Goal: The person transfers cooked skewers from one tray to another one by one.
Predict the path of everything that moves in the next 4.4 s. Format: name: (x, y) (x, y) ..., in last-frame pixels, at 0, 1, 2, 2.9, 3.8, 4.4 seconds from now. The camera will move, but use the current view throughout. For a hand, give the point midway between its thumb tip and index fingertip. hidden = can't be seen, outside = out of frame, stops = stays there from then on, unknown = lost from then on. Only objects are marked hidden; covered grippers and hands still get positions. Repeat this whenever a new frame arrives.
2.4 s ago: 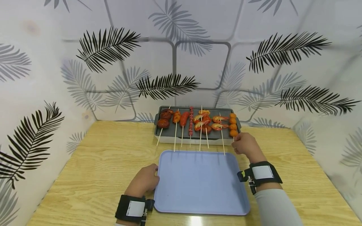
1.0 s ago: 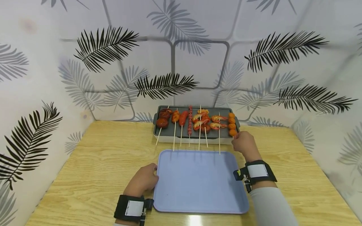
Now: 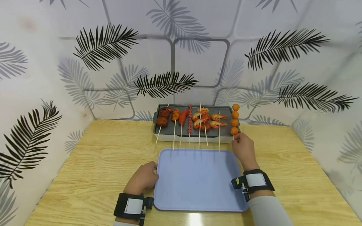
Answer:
skewer of orange balls: (235, 122) (235, 129) (235, 141) (233, 163) (233, 168) (231, 167)
right hand: (232, 137) (232, 147) (234, 160) (237, 180) (236, 183) (230, 176)

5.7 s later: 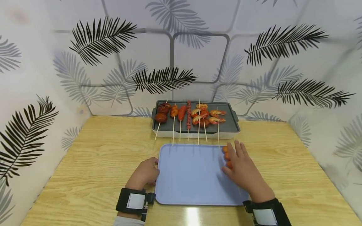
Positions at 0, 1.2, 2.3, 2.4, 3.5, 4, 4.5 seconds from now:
right hand: (223, 152) (217, 132) (217, 132) (218, 131) (218, 137) stops

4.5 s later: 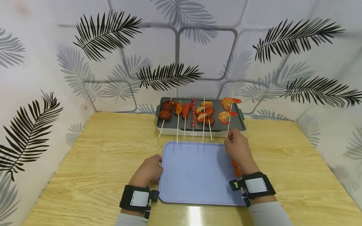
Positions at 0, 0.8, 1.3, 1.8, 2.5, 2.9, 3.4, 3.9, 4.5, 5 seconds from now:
shrimp skewer: (230, 116) (233, 123) (234, 128) (235, 134) (229, 149) (228, 154) (227, 158) (227, 162) stops
right hand: (225, 136) (227, 143) (229, 148) (231, 154) (229, 167) (229, 171) (228, 175) (228, 178) (227, 180) (221, 170)

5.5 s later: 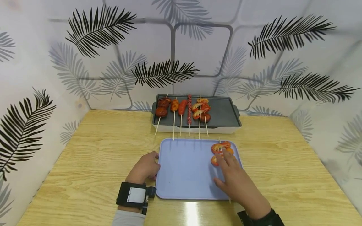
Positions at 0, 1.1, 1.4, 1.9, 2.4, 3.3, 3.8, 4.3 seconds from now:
mixed vegetable skewer: (205, 112) (205, 112) (205, 112) (205, 112) (205, 113) (205, 113) (208, 111) (215, 110)
right hand: (213, 162) (209, 134) (208, 129) (207, 126) (205, 125) (204, 125) (205, 126) (208, 125)

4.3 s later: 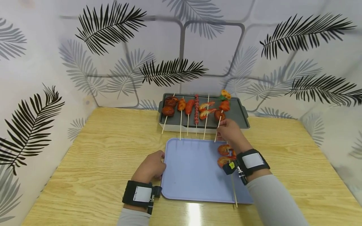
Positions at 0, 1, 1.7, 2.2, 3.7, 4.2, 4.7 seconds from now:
mixed vegetable skewer: (223, 110) (223, 113) (226, 120) (226, 126) (221, 148) (218, 153) (217, 156)
right hand: (215, 126) (217, 133) (218, 141) (220, 147) (220, 168) (218, 172) (218, 176)

